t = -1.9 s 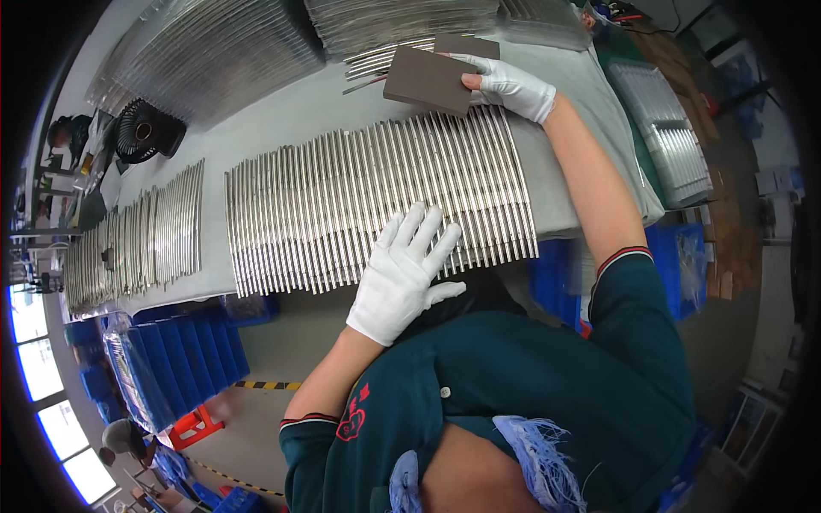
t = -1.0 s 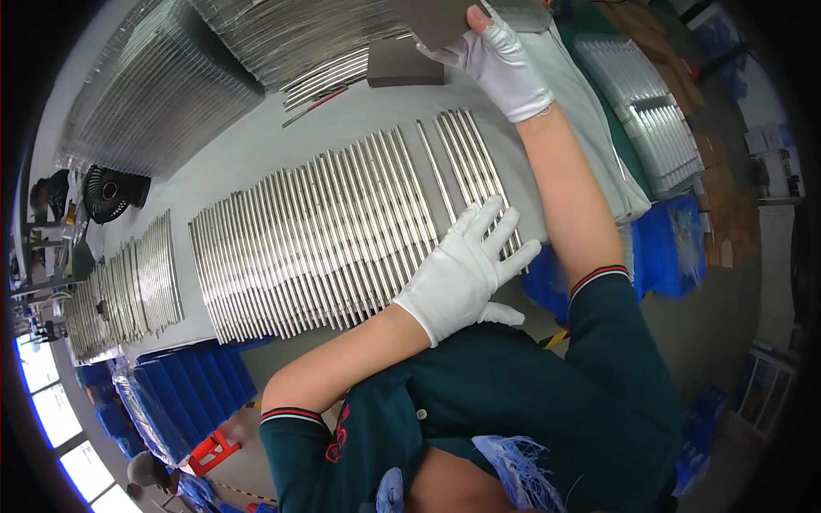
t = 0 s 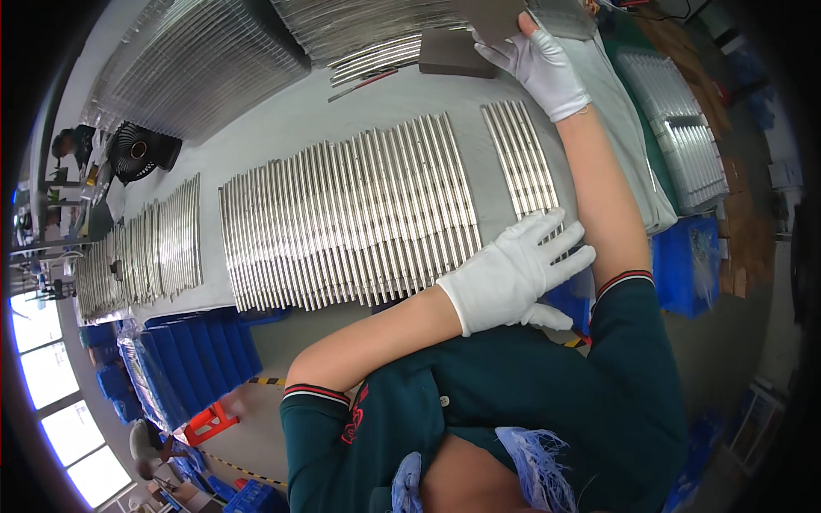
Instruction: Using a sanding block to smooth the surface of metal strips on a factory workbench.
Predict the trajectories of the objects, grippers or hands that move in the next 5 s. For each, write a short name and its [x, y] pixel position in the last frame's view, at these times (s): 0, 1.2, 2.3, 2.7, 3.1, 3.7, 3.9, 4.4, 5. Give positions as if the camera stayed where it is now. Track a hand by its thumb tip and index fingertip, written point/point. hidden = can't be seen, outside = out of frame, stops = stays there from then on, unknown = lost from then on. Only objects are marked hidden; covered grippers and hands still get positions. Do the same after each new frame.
bunch of shiny metal rods: [529, 177] [548, 178] stops
bunch of shiny metal rods: [445, 192] [459, 194] [505, 185] stops
bunch of shiny metal rods: [396, 208] [396, 208] [397, 207] [432, 197] [405, 208] [450, 196] [466, 192] stops
shiny metal rod: hidden hidden hidden hidden hidden [367, 216] [369, 217] [389, 212] [419, 204]
left hand: [558, 326]/[581, 245] [479, 318]/[496, 249] [438, 315]/[428, 231] [495, 311]/[502, 227] [447, 318]/[440, 237] [476, 317]/[472, 231] [411, 315]/[385, 241] [441, 312]/[433, 245] [453, 298]/[419, 218]
right hand: [522, 15]/[493, 5] [532, 14]/[499, 6] [533, 21]/[501, 10] [538, 22]/[503, 13] [537, 22]/[502, 14] [542, 24]/[504, 14] [542, 27]/[506, 18] [538, 26]/[503, 17] [532, 26]/[496, 16]

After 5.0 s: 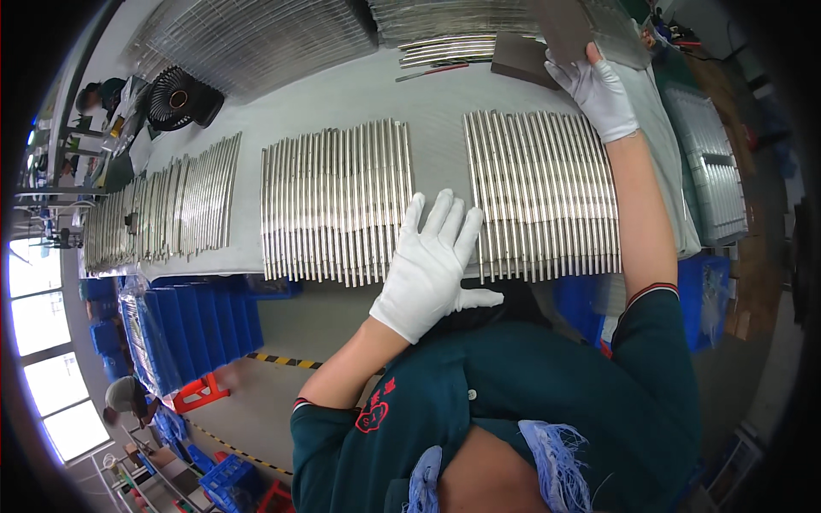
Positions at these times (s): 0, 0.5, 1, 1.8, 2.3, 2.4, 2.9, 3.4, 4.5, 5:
brown sanding block: [564, 28] [571, 26] [586, 31] [580, 20] [415, 173] [414, 173] [448, 162] [362, 84] [557, 26] [608, 42]
shiny metal rod: hidden [409, 198] [409, 198] [412, 212] [413, 221] [413, 220] [413, 221] [416, 207] hidden hidden
bunch of shiny metal rods: hidden hidden hidden [386, 202] [386, 202] [386, 202] [386, 202] [393, 196] [428, 199] [418, 200]
left hand: [491, 293]/[472, 210] [504, 281]/[499, 207] [466, 294]/[463, 228] [434, 289]/[432, 258] [447, 300]/[438, 264] [449, 300]/[438, 264] [452, 296]/[437, 263] [443, 301]/[440, 255] [467, 317]/[468, 241] [442, 312]/[438, 242]
right hand: [594, 48]/[562, 32] [598, 39]/[575, 22] [613, 47]/[588, 30] [608, 46]/[586, 26] [467, 188]/[412, 147] [463, 185]/[410, 146] [487, 172]/[436, 133] [379, 90]/[378, 57] [597, 55]/[548, 36] [649, 79]/[599, 41]

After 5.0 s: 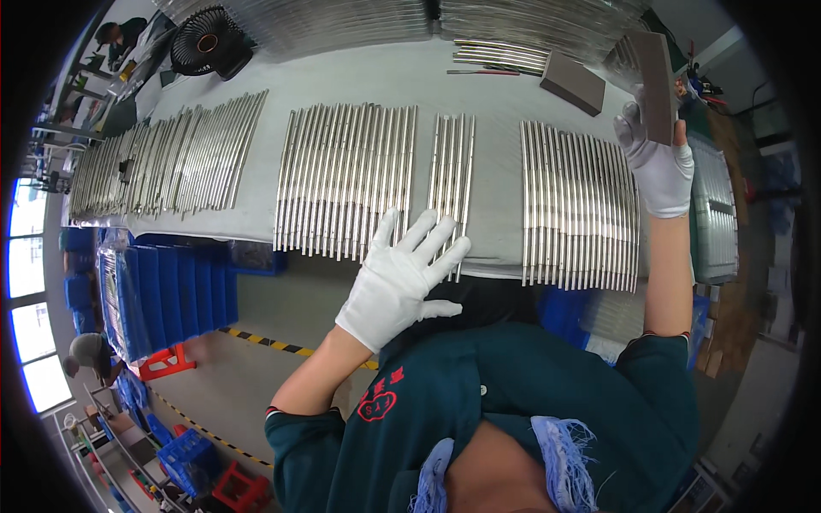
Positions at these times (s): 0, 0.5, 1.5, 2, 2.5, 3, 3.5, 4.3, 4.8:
brown sanding block: [654, 87] [661, 96] [668, 102] [671, 104] [674, 106] [678, 109] [674, 110] [673, 109] [540, 78]
bunch of shiny metal rods: [450, 194] [482, 193] [505, 197] hidden hidden hidden hidden hidden hidden
bunch of shiny metal rods: [391, 185] [391, 185] [438, 183] [401, 183] [456, 185] [469, 188] [469, 188] [469, 188] hidden
pair of shiny metal rods: hidden hidden hidden hidden [371, 180] [379, 176] [412, 177] [440, 187] [440, 187]
left hand: [452, 309]/[463, 239] [496, 322]/[521, 260] [474, 315]/[492, 242] [420, 303]/[415, 227] [444, 299]/[441, 222] [405, 280]/[393, 216] [447, 270]/[415, 190] [393, 269]/[375, 206] [361, 253]/[360, 216]
right hand: [683, 128]/[646, 84] [692, 139]/[650, 91] [682, 135]/[663, 108] [688, 139]/[667, 110] [689, 140]/[668, 111] [690, 143]/[668, 111] [690, 142]/[666, 110] [688, 141]/[668, 113] [564, 107]/[563, 51]

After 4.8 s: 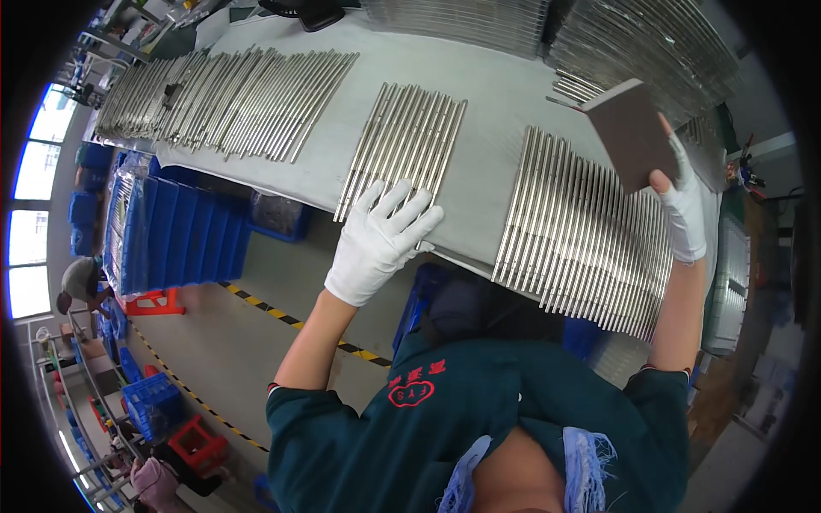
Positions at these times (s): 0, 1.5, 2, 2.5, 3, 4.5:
brown sanding block: [632, 136] [485, 147] [448, 57] [406, 57] [465, 75] [488, 80]
shiny metal rod: [444, 173] [452, 211] [453, 181] hidden hidden hidden
bunch of shiny metal rods: [398, 156] [398, 156] [403, 157] [420, 168] [478, 191] [460, 187]
left hand: [419, 246]/[434, 210] [462, 267]/[457, 233] [450, 275]/[449, 231] [404, 144]/[369, 120] [467, 168]/[433, 146] [454, 282]/[449, 194]
right hand: [649, 170]/[655, 117] [515, 171]/[495, 119] [469, 70]/[472, 47] [426, 61]/[426, 48] [493, 79]/[480, 66] [526, 80]/[487, 77]

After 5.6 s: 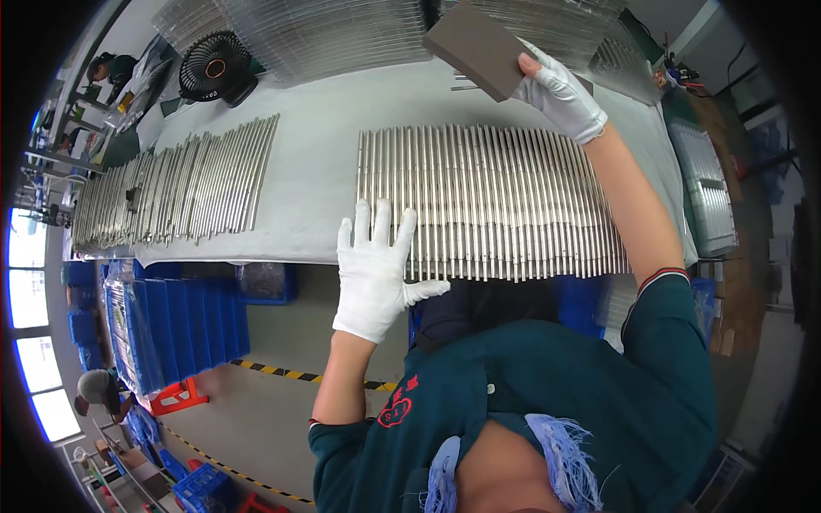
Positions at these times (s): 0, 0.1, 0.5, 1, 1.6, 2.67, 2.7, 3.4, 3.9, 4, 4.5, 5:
brown sanding block: [478, 50] [534, 48] [642, 70] [655, 85] [565, 154] [618, 111] [622, 112] [660, 121] [632, 117] [635, 117] [570, 187] [577, 133]
left hand: [449, 286]/[402, 209] [474, 291]/[441, 208] [520, 292]/[517, 214] [522, 291]/[526, 222] [513, 285]/[523, 245] [520, 294]/[527, 245] [520, 296]/[527, 245] [546, 290]/[557, 226] [553, 274]/[570, 226] [556, 271]/[570, 226] [559, 293]/[574, 247] [560, 293]/[571, 246]
right hand: [520, 56]/[486, 43] [573, 58]/[541, 38] [650, 87]/[656, 76] [658, 101]/[665, 94] [585, 174]/[580, 125] [626, 143]/[637, 101] [630, 139]/[643, 100] [657, 137]/[681, 126] [630, 140]/[656, 116] [634, 140]/[661, 117] [591, 204]/[574, 163] [597, 162]/[596, 112]

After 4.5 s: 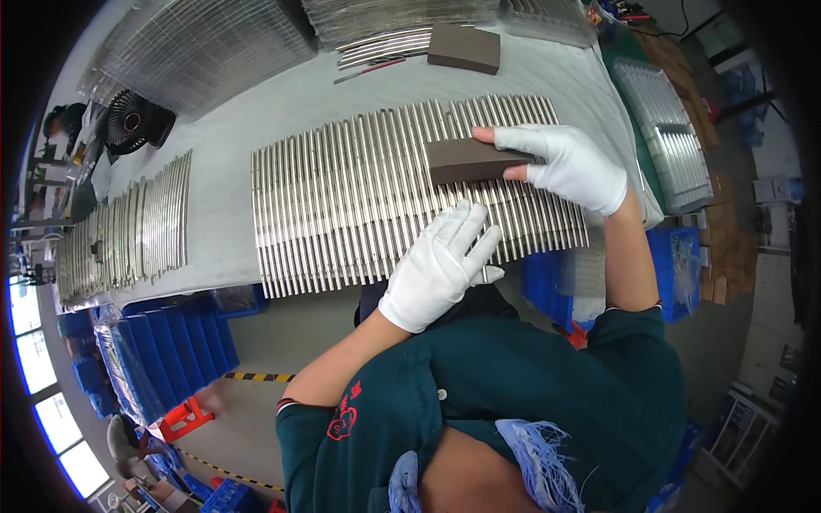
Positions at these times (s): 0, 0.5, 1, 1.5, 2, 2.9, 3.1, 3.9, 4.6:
brown sanding block: [477, 160] [479, 97] [555, 41] [566, 41] [554, 42] [494, 154] [526, 143] [599, 64] [546, 126]
shiny metal rod: hidden hidden hidden hidden hidden [488, 189] [489, 188] [502, 187] [512, 186]
left hand: [490, 277]/[496, 227] [491, 278]/[492, 226] [495, 272]/[490, 206] [517, 266]/[514, 204] [502, 249]/[505, 196] [516, 266]/[520, 219] [517, 267]/[519, 220] [518, 266]/[521, 206] [530, 263]/[535, 220]
right hand: [510, 175]/[476, 132] [509, 125]/[500, 67] [557, 69]/[591, 39] [565, 68]/[603, 42] [555, 71]/[588, 38] [536, 163]/[501, 127] [550, 160]/[525, 114] [599, 87]/[631, 67] [571, 145]/[559, 104]

